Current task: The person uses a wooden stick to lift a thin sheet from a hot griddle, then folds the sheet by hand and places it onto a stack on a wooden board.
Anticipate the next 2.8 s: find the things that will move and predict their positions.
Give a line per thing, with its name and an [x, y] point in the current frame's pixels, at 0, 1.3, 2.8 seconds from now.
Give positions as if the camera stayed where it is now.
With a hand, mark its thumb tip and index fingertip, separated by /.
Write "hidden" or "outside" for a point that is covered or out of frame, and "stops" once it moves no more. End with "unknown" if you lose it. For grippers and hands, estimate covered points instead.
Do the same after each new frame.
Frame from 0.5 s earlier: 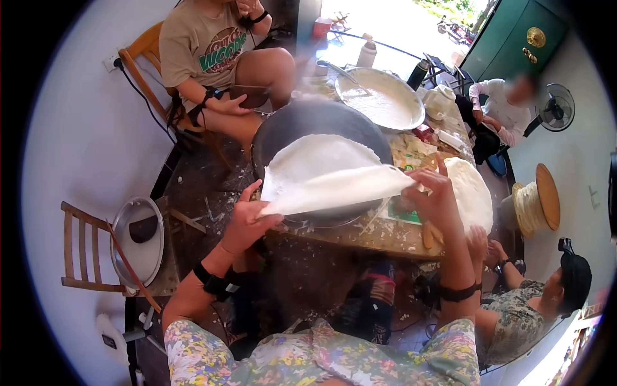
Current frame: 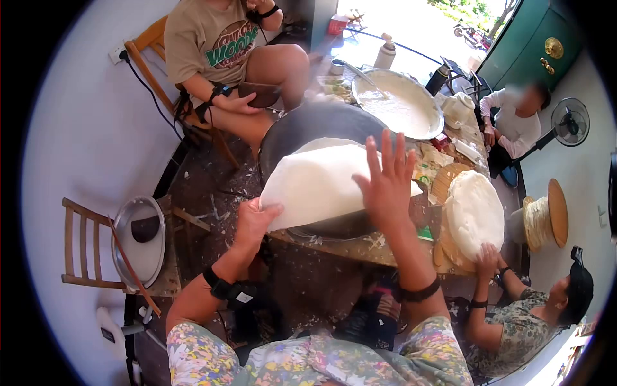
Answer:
thin white rice sheet: [323, 183] [337, 189] [357, 205]
left hand: [282, 206]/[283, 198] [293, 215]/[290, 213] [338, 252]/[346, 229]
right hand: [355, 178]/[367, 141] [306, 228]/[316, 204] [367, 253]/[364, 241]

